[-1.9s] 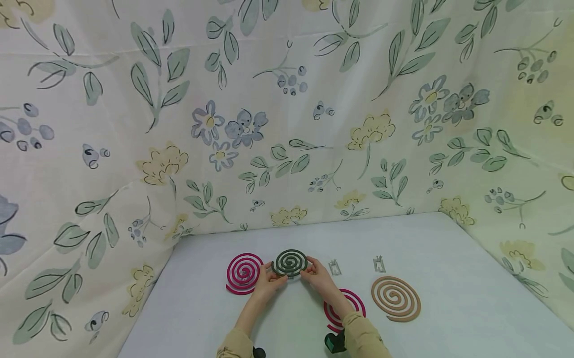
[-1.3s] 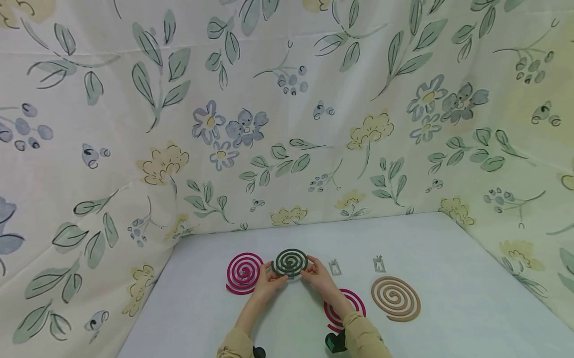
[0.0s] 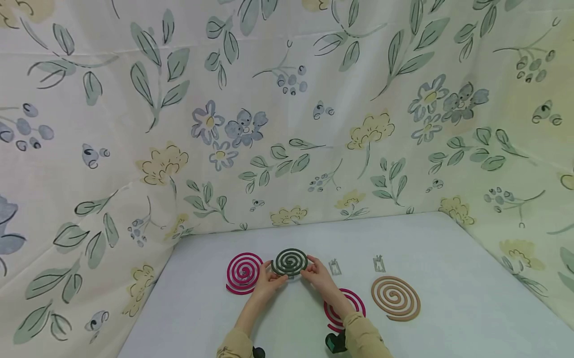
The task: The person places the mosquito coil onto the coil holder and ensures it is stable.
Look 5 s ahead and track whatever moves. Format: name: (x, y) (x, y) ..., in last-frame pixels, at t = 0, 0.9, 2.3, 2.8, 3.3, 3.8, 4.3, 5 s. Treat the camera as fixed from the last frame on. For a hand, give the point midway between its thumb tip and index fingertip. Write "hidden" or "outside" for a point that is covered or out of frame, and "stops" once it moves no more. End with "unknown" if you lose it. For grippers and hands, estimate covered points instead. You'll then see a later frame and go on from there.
left hand: (277, 271) (277, 271) (277, 271) (277, 271) (277, 271) (277, 271) (277, 275) (277, 283)

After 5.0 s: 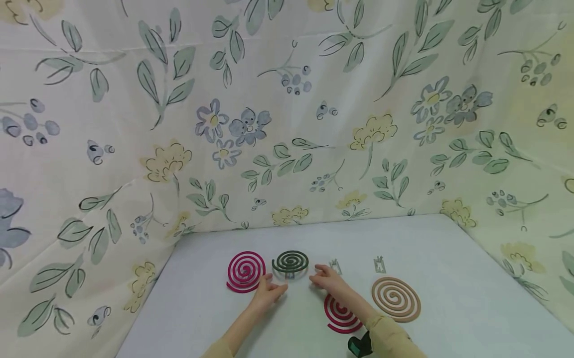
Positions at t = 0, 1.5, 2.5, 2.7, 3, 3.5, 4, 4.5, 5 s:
magenta mosquito coil: (345, 311) (345, 311) (345, 312) (343, 311) (342, 310) (339, 306) (337, 295) (335, 279) (334, 261)
left hand: (278, 282) (327, 315) (327, 317) (327, 315) (326, 314) (324, 308) (321, 295) (318, 280) (313, 265)
right hand: (312, 274) (358, 305) (358, 312) (356, 312) (355, 313) (354, 309) (351, 297) (351, 280) (352, 266)

